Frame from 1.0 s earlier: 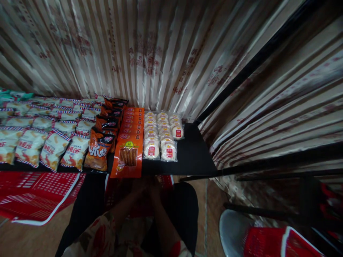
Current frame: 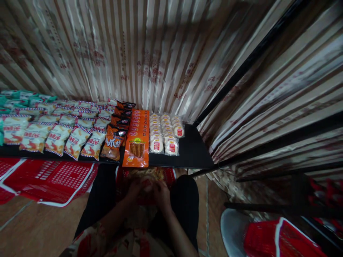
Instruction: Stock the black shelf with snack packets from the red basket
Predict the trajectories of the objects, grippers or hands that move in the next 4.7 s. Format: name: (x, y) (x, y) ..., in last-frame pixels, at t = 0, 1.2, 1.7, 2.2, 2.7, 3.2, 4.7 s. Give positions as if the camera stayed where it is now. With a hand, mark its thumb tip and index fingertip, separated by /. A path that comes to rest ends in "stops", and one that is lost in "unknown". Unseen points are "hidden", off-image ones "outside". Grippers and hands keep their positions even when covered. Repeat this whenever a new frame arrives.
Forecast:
round white rice cracker packet with red label: (147, 186) (174, 174) (188, 160) (189, 150) (187, 143) (183, 137) (180, 135)
right hand: (156, 185)/(153, 185) (180, 179)/(179, 173) (195, 162)/(193, 159) (197, 152)/(194, 150) (194, 144)/(191, 142) (189, 137)/(187, 136) (189, 143)/(189, 138)

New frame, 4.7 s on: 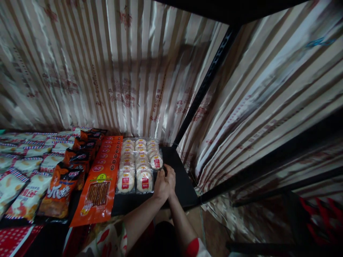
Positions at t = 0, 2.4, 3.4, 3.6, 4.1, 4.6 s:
round white rice cracker packet with red label: hidden hidden (108, 250) (111, 253) (121, 245) (142, 227)
right hand: (163, 172)/(164, 165) (104, 250)/(99, 244) (111, 253)/(114, 235) (112, 253)/(113, 242) (126, 245)/(124, 231) (148, 229)/(148, 216)

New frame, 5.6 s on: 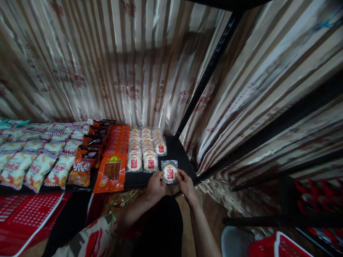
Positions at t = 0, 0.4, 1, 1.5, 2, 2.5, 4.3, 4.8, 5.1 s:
round white rice cracker packet with red label: (169, 172) (169, 164) (165, 155) (162, 153) stops
left hand: (162, 182)/(165, 174) (166, 180)/(169, 169) (169, 170)/(169, 163) (166, 166)/(167, 160) (166, 165)/(167, 160) (167, 170)/(168, 165) (116, 212)/(116, 213) (113, 210)/(116, 208) unknown
right hand: (175, 173)/(173, 170) (174, 164)/(173, 162) (170, 156)/(169, 154) (168, 153)/(167, 151) (169, 153)/(168, 152) (171, 160)/(171, 156) (115, 227)/(110, 222) (121, 213)/(117, 213) (123, 210)/(119, 210)

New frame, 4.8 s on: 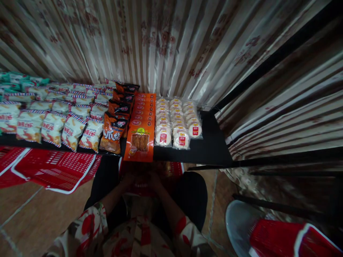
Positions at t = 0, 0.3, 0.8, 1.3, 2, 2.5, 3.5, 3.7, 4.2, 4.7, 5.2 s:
round white rice cracker packet with red label: hidden hidden (148, 178) (155, 177) (169, 178) (188, 170) (205, 147) (204, 144) (199, 138) stops
right hand: (147, 178)/(143, 177) (150, 177)/(146, 176) (155, 175)/(153, 171) (161, 179)/(160, 179) (177, 181)/(175, 174) (197, 175)/(194, 166) (214, 149)/(211, 145) (214, 146)/(210, 143) (210, 140)/(206, 137) (209, 140)/(205, 137) (206, 151)/(203, 146)

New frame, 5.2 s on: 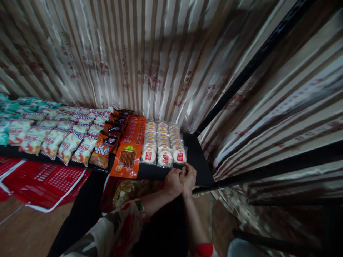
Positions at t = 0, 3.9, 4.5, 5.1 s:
round white rice cracker packet with red label: hidden hidden (148, 194) (167, 186)
left hand: (181, 175)/(184, 174) (134, 194)/(134, 196) (145, 197)/(144, 195) (162, 184)/(161, 185)
right hand: (185, 168)/(184, 164) (136, 198)/(134, 195) (154, 193)/(151, 192) (174, 186)/(172, 182)

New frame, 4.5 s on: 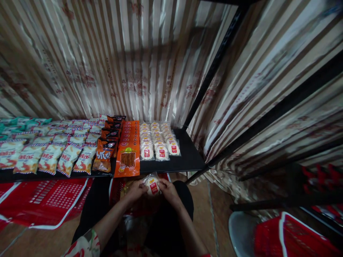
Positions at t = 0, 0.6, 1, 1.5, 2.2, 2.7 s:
round white rice cracker packet with red label: (152, 186) (168, 175) (176, 166) (180, 156) (178, 154) (177, 153)
left hand: (150, 188)/(149, 187) (163, 174)/(162, 174) (169, 167)/(172, 164) (175, 161)/(175, 154) (175, 161)/(176, 156) (177, 164)/(179, 159)
right hand: (157, 182)/(155, 183) (173, 173)/(171, 171) (181, 165)/(180, 162) (185, 157)/(184, 156) (183, 154)/(182, 154) (182, 154)/(181, 153)

